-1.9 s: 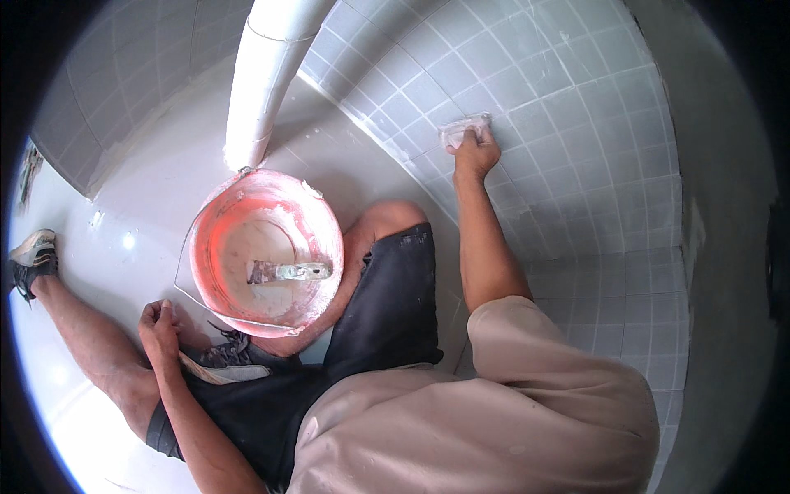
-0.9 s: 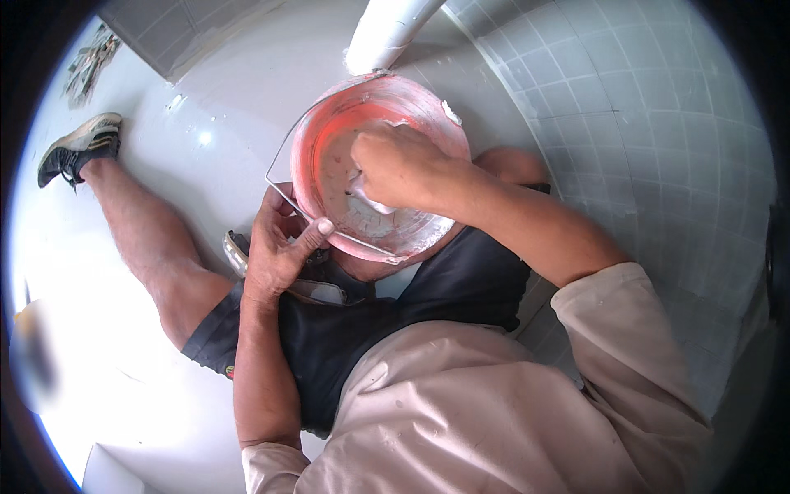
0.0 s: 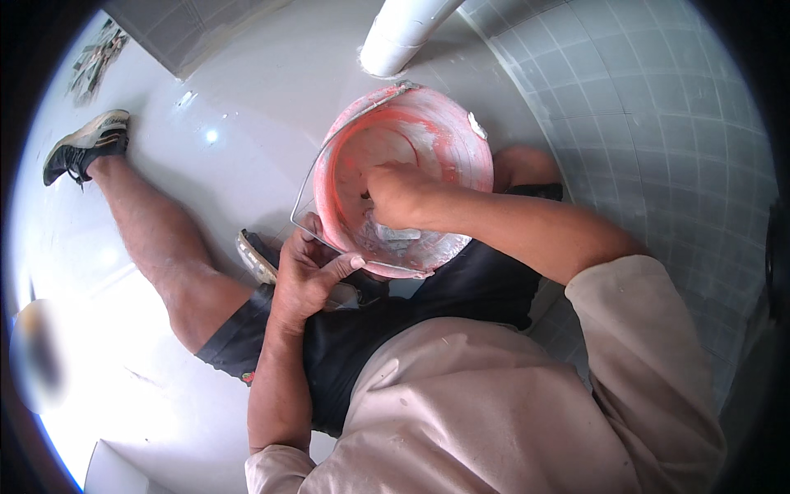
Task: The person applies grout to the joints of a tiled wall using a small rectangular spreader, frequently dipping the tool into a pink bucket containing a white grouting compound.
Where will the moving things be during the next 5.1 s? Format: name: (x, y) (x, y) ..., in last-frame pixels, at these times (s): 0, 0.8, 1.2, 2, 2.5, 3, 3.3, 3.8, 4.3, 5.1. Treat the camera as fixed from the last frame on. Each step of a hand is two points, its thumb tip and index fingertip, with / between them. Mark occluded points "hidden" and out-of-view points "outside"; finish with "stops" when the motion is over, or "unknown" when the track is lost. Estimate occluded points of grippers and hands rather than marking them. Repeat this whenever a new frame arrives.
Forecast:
small rectangular grout spreader: (397, 231) (373, 195) (439, 197) (631, 199) (623, 187) (633, 191) (625, 161) (612, 166) (606, 137) (636, 235)
left hand: (360, 258)/(343, 229) (358, 254)/(346, 208) (338, 240)/(324, 207) (264, 234)/(260, 248) (278, 222)/(269, 235) (278, 220)/(268, 236) (279, 217)/(268, 235) (273, 220)/(262, 236) (280, 216)/(267, 235) (279, 220)/(268, 230)
right hand: (380, 206)/(378, 199) (361, 175)/(357, 185) (445, 175)/(416, 173) (629, 199)/(643, 203) (631, 193)/(634, 190) (633, 194)/(637, 191) (624, 163)/(627, 157) (624, 177)/(627, 173) (602, 142)/(618, 135) (629, 244)/(638, 228)

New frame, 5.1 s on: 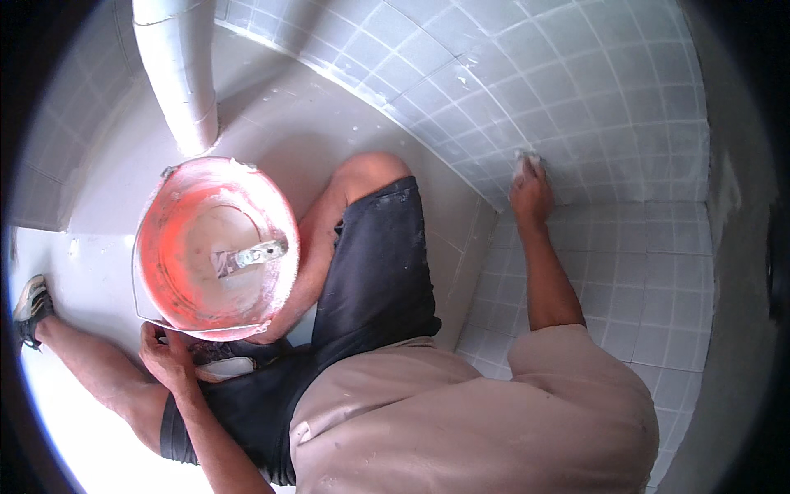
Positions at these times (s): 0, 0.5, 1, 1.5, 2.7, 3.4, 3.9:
small rectangular grout spreader: (527, 164) (457, 72) (486, 91) (485, 46) (468, 61) (425, 166) (409, 124)
right hand: (523, 178)/(526, 157) (454, 92)/(457, 67) (485, 100)/(484, 71) (479, 60)/(487, 37) (464, 78)/(466, 63) (426, 154)/(418, 149) (417, 126)/(407, 119)

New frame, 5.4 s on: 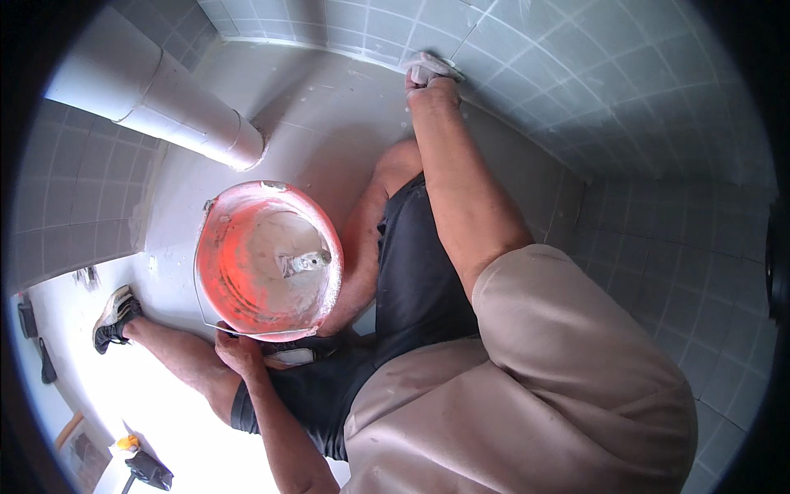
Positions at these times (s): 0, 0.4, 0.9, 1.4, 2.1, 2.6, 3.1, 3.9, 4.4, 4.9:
small rectangular grout spreader: (432, 68) (428, 44) (449, 28) (478, 32) (458, 66) (500, 22) (462, 29) outside outside outside
left hand: (244, 312)/(240, 315) (249, 301)/(244, 306) (249, 302)/(245, 307) (252, 301)/(246, 307) (251, 301)/(246, 307) (251, 302)/(245, 307) (252, 301)/(246, 307) (253, 299)/(250, 307) stops
right hand: (447, 73)/(443, 68) (445, 50)/(458, 48) (452, 32)/(462, 28) (480, 36)/(490, 30) (470, 72)/(467, 64) (508, 30)/(509, 16) (479, 24)/(486, 15) outside (506, 7)/(510, 5) outside

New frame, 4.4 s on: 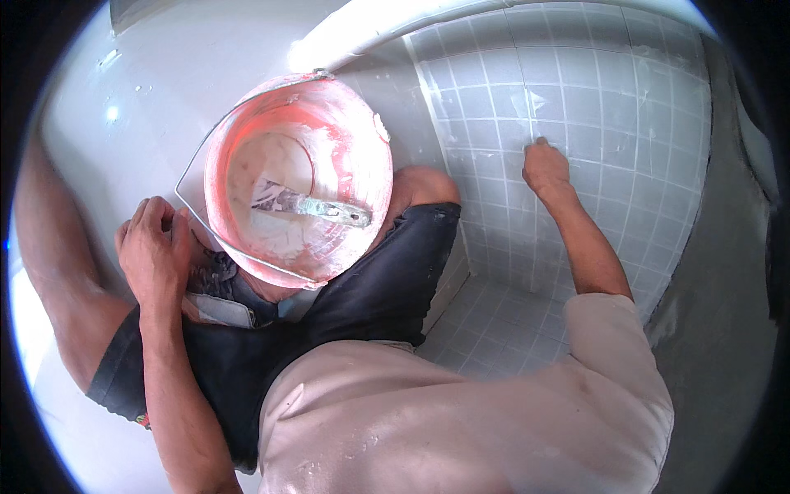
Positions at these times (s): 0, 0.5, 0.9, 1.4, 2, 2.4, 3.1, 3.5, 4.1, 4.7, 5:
small rectangular grout spreader: (538, 143) (510, 68) (512, 55) (523, 61) (532, 140) (521, 144) (658, 148) (492, 250) (457, 265) (422, 291) (394, 289)
left hand: (176, 212)/(164, 222) (176, 209)/(164, 218) (179, 208)/(166, 217) (178, 212)/(167, 218) (179, 209)/(167, 217) (171, 211)/(159, 220) (169, 210)/(158, 214) (161, 211)/(144, 217) (121, 219)/(114, 223) (413, 310)/(409, 273) (385, 306)/(384, 281)
right hand: (534, 148)/(533, 147) (528, 80)/(515, 68) (528, 67)/(524, 61) (524, 84)/(524, 80) (533, 143)/(533, 142) (518, 148)/(520, 146) (665, 148)/(664, 146) (506, 244)/(500, 238) (467, 271)/(464, 262) (442, 283)/(429, 273) (460, 264)/(449, 247)

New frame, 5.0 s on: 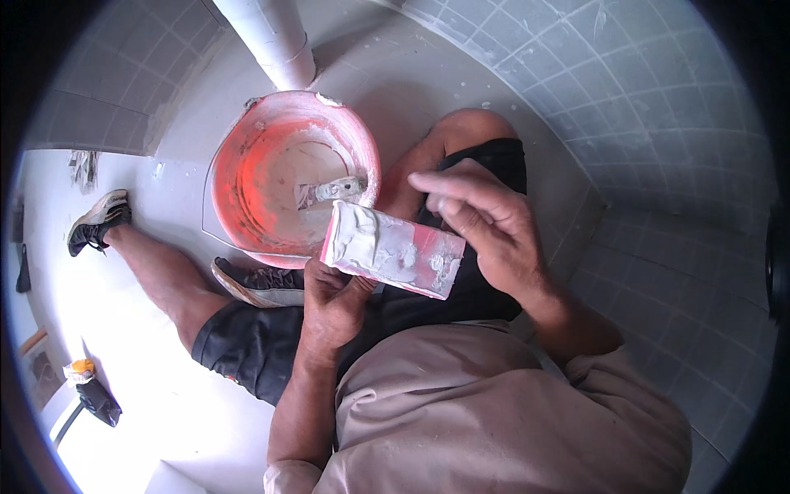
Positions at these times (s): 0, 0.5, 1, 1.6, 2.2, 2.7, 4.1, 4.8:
small rectangular grout spreader: (393, 249) (400, 234) (397, 212) (245, 235) (238, 244) (228, 242) (222, 252) (220, 251)
left hand: (379, 271)/(381, 244) (396, 250)/(397, 225) (382, 223)/(379, 195) (221, 262)/(217, 241) (227, 264)/(221, 246) (225, 264)/(215, 247) (229, 267)/(215, 248) (232, 270)/(222, 251)
right hand: (447, 198)/(424, 182) (449, 219)/(422, 200) (649, 193)/(644, 176) unknown

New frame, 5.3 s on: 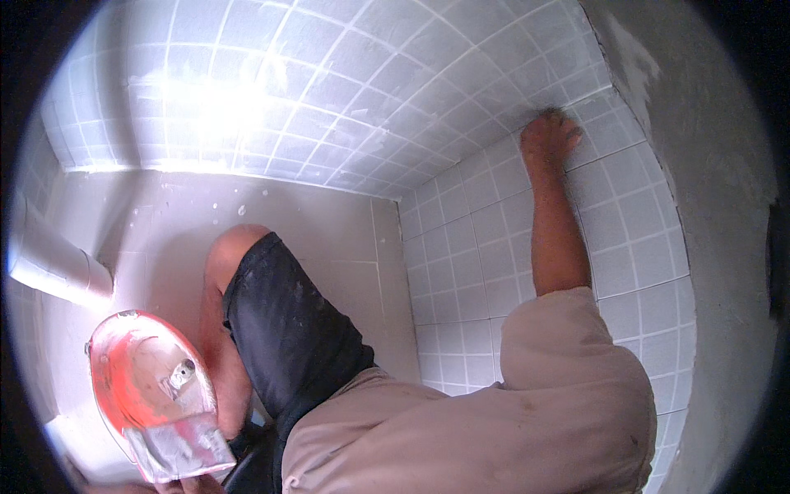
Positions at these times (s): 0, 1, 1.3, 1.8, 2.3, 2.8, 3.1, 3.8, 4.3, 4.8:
small rectangular grout spreader: (180, 448) (258, 322) (261, 374) (256, 387) (247, 387) (245, 389) (254, 381) (242, 347) (234, 346) (249, 394)
left hand: (175, 461)/(157, 442) (252, 342)/(243, 308) (253, 390)/(245, 368) (249, 401)/(239, 381) (242, 403)/(232, 387) (240, 403)/(229, 386) (247, 396)/(235, 378) (245, 368)/(227, 350) (240, 361)/(229, 344) (240, 410)/(227, 396)
right hand: (534, 127)/(544, 122) (348, 271)/(325, 257) (564, 134)/(568, 122) (560, 129)/(568, 122) (533, 137)/(541, 133) (575, 115)/(584, 107) (549, 132)/(557, 128) (293, 336)/(256, 315) (257, 355)/(221, 350) (526, 160)/(537, 141)

